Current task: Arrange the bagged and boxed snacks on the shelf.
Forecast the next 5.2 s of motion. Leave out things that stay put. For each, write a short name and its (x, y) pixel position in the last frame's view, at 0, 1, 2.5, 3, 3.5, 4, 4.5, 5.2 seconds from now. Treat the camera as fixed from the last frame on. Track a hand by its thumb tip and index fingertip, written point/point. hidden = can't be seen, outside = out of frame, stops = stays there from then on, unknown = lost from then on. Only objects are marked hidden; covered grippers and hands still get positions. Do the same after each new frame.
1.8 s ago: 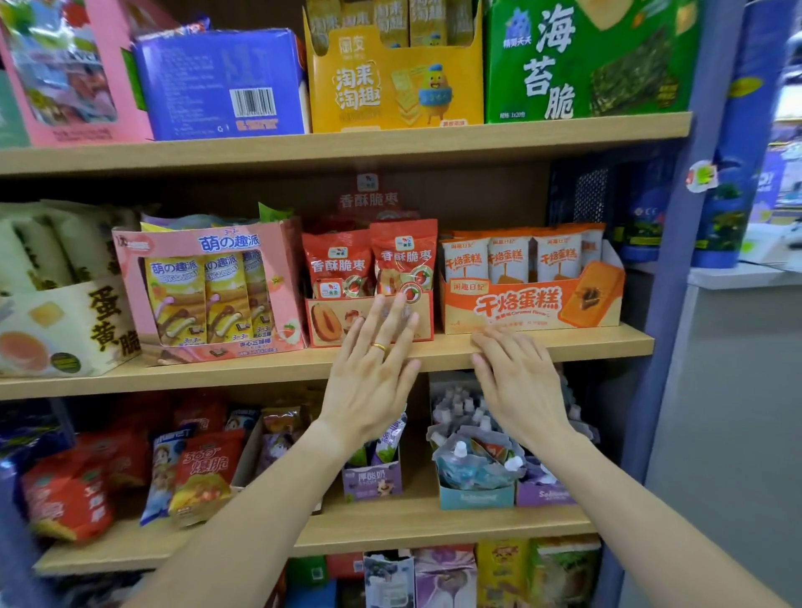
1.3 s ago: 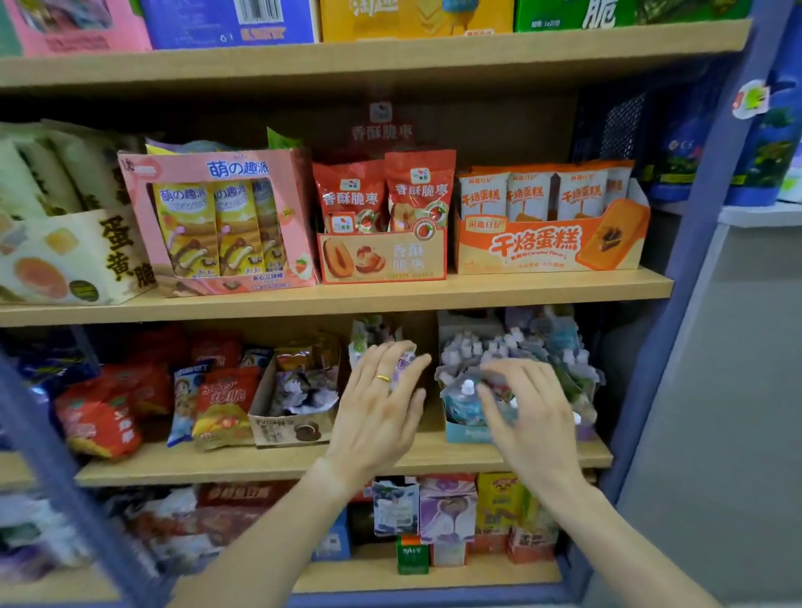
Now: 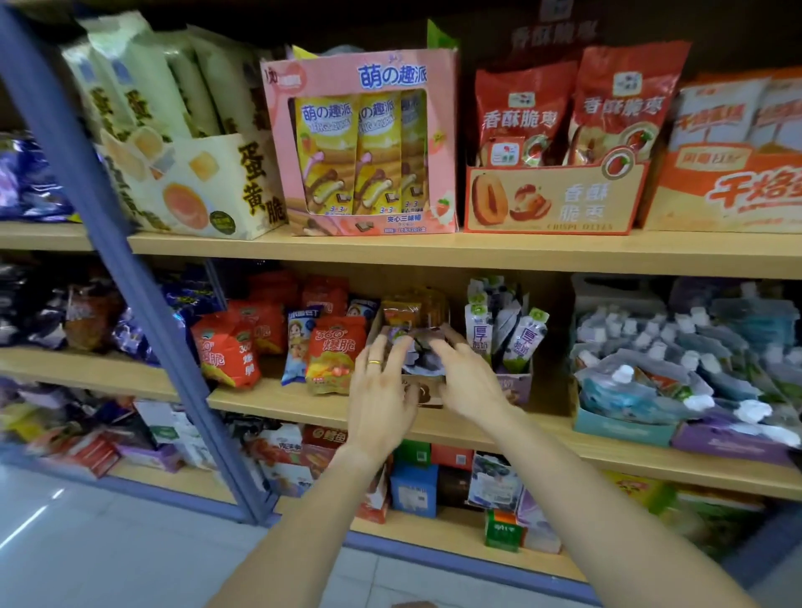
bunch of purple and white yogurt sticks: (420, 355) (413, 343) (461, 313) (507, 322) (515, 331) (502, 336) stops
small purple yogurt display box: (511, 382) (511, 382) (511, 382) (511, 382) (505, 383) (496, 382) stops
beige cookie bar display box: (420, 380) (420, 380) (420, 380) (420, 380) (420, 380) (420, 380) (420, 380) (402, 356)
left hand: (407, 385)/(403, 342) (388, 343)/(392, 340) (440, 291)/(449, 275) (498, 306)/(498, 294) (472, 363)/(474, 342) (477, 370)/(481, 352) (441, 360)/(440, 364) (405, 368)/(401, 378)
right hand: (443, 381)/(425, 339) (480, 328)/(481, 304) (507, 334)/(499, 312) (510, 342)/(514, 324) (521, 357)/(530, 338) (515, 358)/(531, 337) (487, 372)/(505, 351) (425, 391)/(419, 375)

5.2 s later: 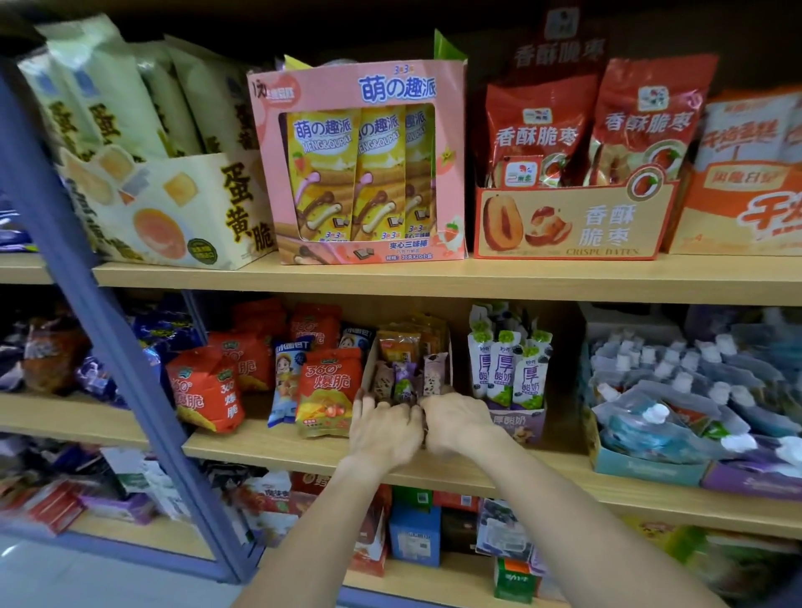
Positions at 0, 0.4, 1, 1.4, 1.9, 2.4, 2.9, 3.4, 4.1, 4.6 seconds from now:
single purple and white yogurt stick: (403, 381) (402, 375) (400, 375) (468, 402) (523, 464) (540, 439) (501, 371) (497, 372) hidden hidden
small purple yogurt display box: (514, 422) (514, 422) (514, 422) (514, 422) (514, 422) (514, 422) (517, 426) (520, 427) (520, 427) (531, 429)
beige cookie bar display box: (407, 396) (405, 393) (401, 412) stops
left hand: (409, 408)/(403, 416) (396, 406)/(393, 419) (382, 417)/(377, 414) (445, 418)/(449, 420) (491, 421)/(496, 433) (468, 434)/(482, 436) (481, 445)/(489, 402) (479, 456)/(486, 391) (487, 468)/(499, 396) (500, 457)/(510, 408)
right hand: (432, 433)/(424, 414) (412, 427)/(400, 400) (407, 414)/(399, 386) (466, 445)/(459, 413) (520, 489)/(535, 465) (549, 446)/(557, 432) (509, 355)/(508, 343) (500, 355)/(505, 356) (544, 417)/(536, 401) (551, 421)/(539, 390)

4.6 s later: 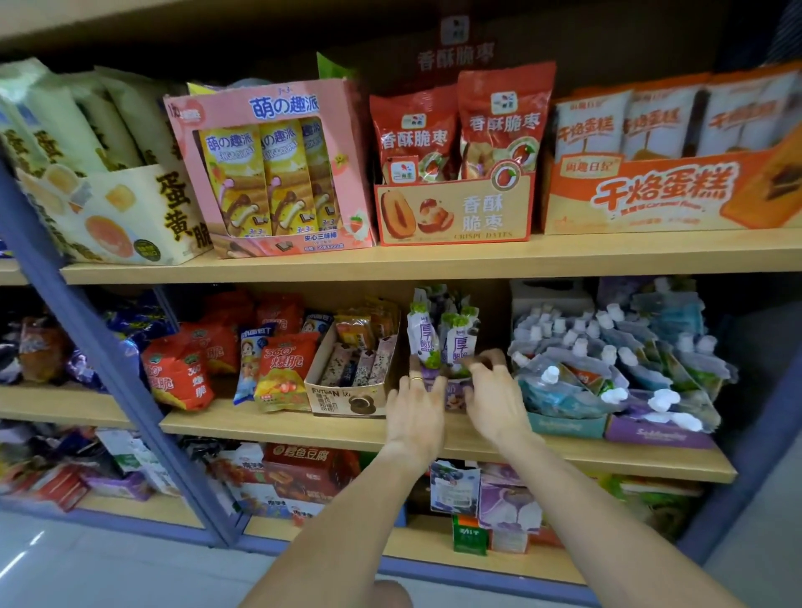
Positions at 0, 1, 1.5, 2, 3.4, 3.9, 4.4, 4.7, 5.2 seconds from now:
blue snack packet: (252, 362) (252, 362) (252, 362) (252, 362) (231, 334) (268, 347) (302, 359) (299, 358) (295, 366)
red and yellow snack bag: (286, 371) (286, 371) (286, 371) (286, 371) (289, 371) (269, 370) (250, 368) stops
left hand: (426, 417)/(437, 376) (417, 424)/(433, 370) (414, 417)/(427, 373) (412, 418)/(425, 366) (225, 373)/(229, 350) unknown
right hand: (472, 386)/(464, 359) (442, 329)/(435, 332) (443, 385)/(437, 385) (458, 401)/(453, 378) (297, 427)/(274, 371) unknown

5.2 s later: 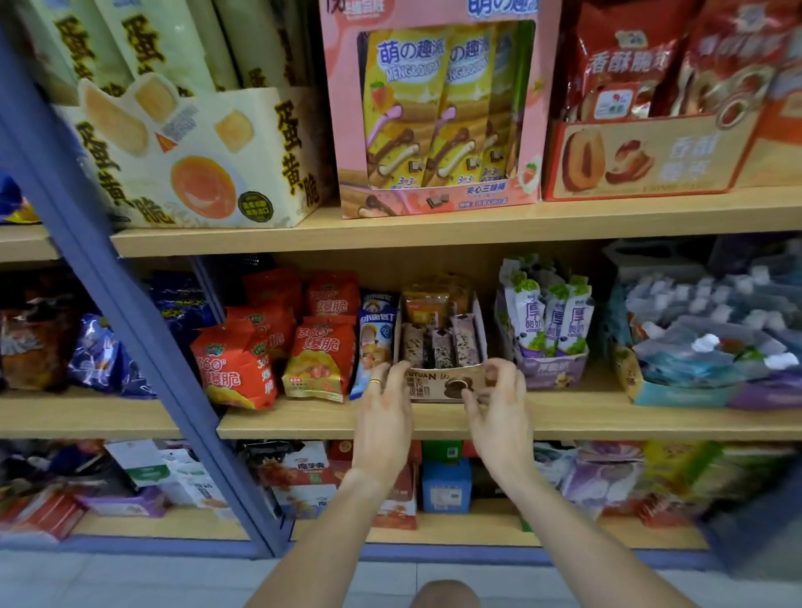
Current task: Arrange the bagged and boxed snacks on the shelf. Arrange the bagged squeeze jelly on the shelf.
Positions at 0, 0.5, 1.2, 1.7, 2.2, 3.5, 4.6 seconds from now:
teal display box of jelly pouches: (677, 345) (677, 345) (677, 345) (660, 350) (661, 352) outside outside
left hand: (402, 389)/(406, 364) (534, 386)/(550, 340) (704, 406)/(646, 362) (712, 362)/(651, 367) (679, 367)/(640, 352) outside (679, 556)/(662, 496)
right hand: (466, 392)/(484, 366) (579, 416)/(582, 382) outside (796, 380)/outside (755, 384)/(752, 371) outside (741, 569)/(740, 520)

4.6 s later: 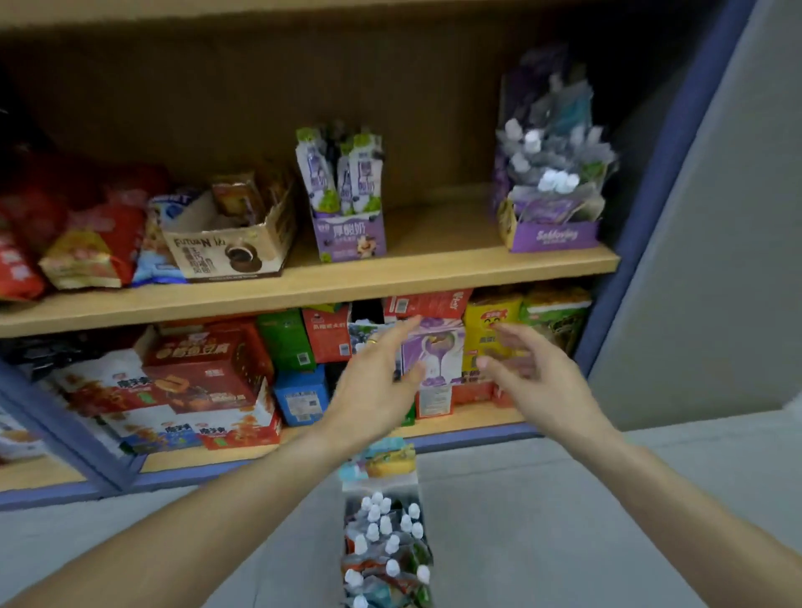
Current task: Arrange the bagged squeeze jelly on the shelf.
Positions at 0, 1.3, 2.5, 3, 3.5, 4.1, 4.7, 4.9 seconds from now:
teal display box of jelly pouches: (386, 545) (386, 545) (386, 545) (386, 545) (373, 572) (371, 557) (375, 554) (377, 559)
purple display box of jelly pouches: (551, 182) (587, 237) (540, 495) (527, 502) stops
left hand: (423, 358)/(418, 310) (587, 301)/(566, 229) (535, 554)/(506, 514) (446, 533)/(447, 492) outside/(353, 531) (382, 590)/(368, 549) (379, 563)/(375, 536) (381, 564)/(372, 551)
right hand: (475, 359)/(490, 324) (626, 289)/(633, 253) (562, 549)/(577, 521) (484, 508)/(480, 473) (409, 582)/(410, 516) (400, 560)/(400, 548) (409, 567)/(428, 530) (414, 596)/(404, 505)

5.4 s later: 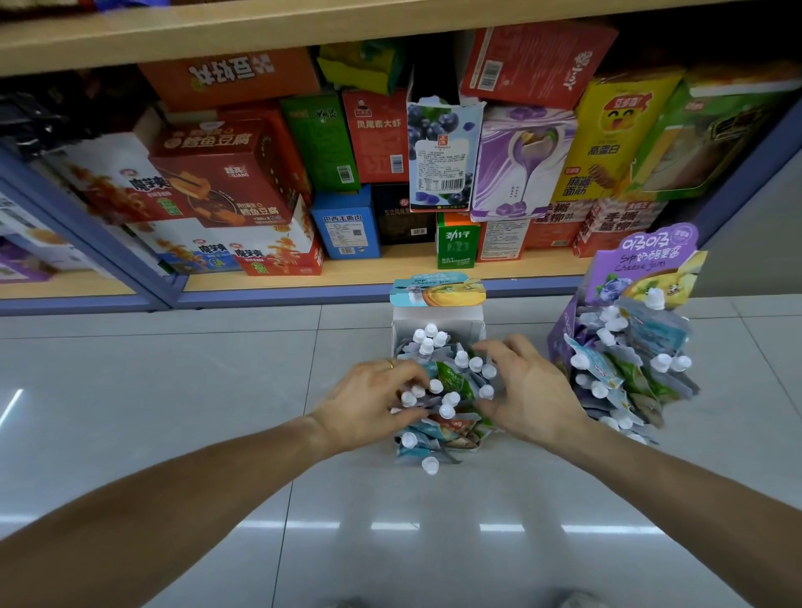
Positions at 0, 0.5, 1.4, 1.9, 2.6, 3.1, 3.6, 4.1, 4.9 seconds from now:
bunch of orange jelly pouches: hidden hidden (425, 391) (436, 401) (432, 397) (511, 464) (537, 522) (540, 509) (537, 517)
left hand: (427, 410)/(423, 383) (407, 381)/(415, 375) (408, 360)/(408, 330) (424, 401)/(423, 361) (407, 376)/(418, 367) (489, 401)/(481, 397) (539, 535)/(524, 505) (503, 506)/(476, 465) (441, 529)/(414, 545)
right hand: (476, 397)/(474, 348) (443, 382)/(435, 338) (434, 402)/(438, 386) (461, 415)/(458, 353) (442, 386)/(439, 362) (538, 435)/(517, 398) (553, 504)/(547, 481) (562, 498)/(584, 482) (501, 493)/(529, 451)

